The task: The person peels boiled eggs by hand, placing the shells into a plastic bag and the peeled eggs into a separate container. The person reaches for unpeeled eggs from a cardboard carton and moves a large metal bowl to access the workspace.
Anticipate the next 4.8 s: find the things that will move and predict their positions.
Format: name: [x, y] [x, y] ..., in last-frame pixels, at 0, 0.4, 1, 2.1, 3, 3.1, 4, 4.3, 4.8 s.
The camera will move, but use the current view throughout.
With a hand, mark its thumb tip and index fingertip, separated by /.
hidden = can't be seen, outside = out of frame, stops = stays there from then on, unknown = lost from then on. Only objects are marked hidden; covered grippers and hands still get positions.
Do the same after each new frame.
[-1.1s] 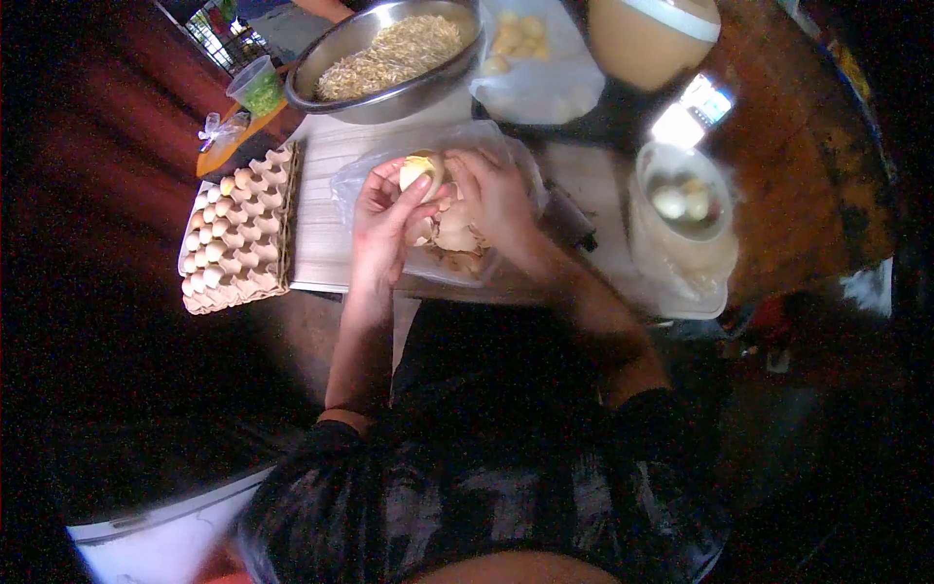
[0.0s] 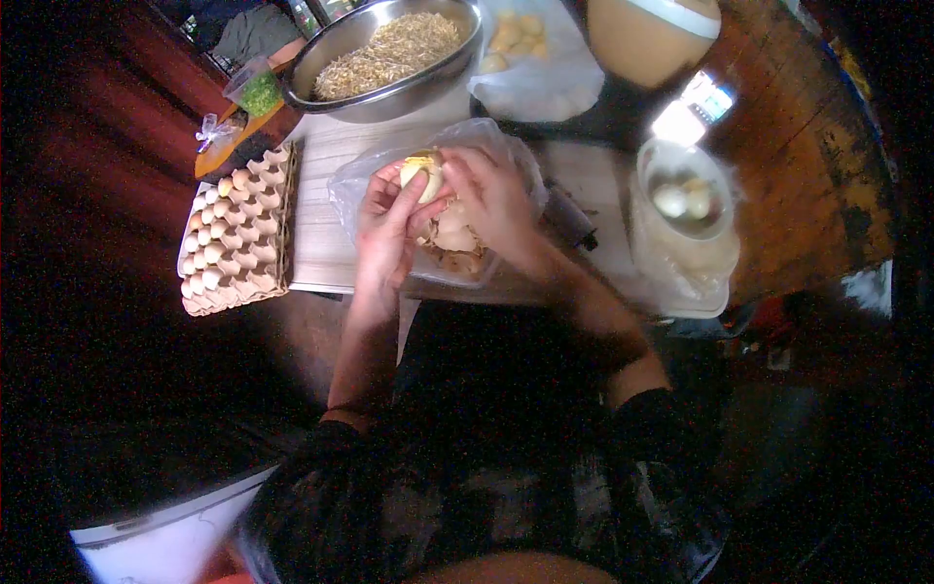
boiled egg with exposed yolk: [422, 175] [432, 177] [438, 179] [420, 177] [420, 175] [422, 175] [415, 175] [390, 175] [469, 29]
left hand: [420, 173]/[414, 160] [441, 177]/[421, 162] [438, 177]/[422, 163] [400, 175]/[415, 166] [437, 181]/[418, 150] [437, 180]/[417, 150] [400, 168]/[408, 162] [367, 164]/[408, 157] [468, 25]/[466, 15]
right hand: [445, 167]/[449, 153] [455, 166]/[449, 146] [465, 161]/[469, 149] [454, 164]/[462, 165] [444, 169]/[445, 155] [448, 170]/[446, 153] [454, 163]/[450, 155] [458, 160]/[451, 152] [441, 186]/[444, 167]

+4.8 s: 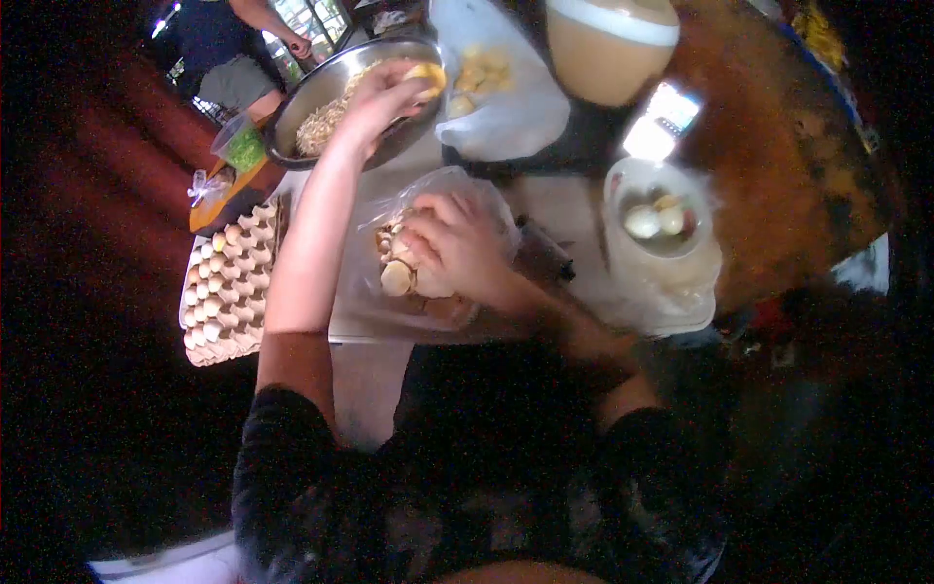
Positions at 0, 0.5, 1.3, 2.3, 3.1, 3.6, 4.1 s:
whole pale egg: [212, 330] [212, 330] [205, 309] [286, 264] [384, 250] [388, 249] [403, 229]
left hand: [422, 76]/[421, 65] [466, 9]/outside [214, 309]/[200, 313] [306, 248]/[295, 225] [383, 233]/[398, 224] [392, 235]/[401, 226] [405, 232]/[405, 219]
right hand: [411, 239]/[412, 221] [413, 246]/[412, 225] [413, 223]/[419, 206] [390, 268]/[381, 223] [402, 253]/[390, 208] [419, 216]/[407, 204] [418, 217]/[421, 206]

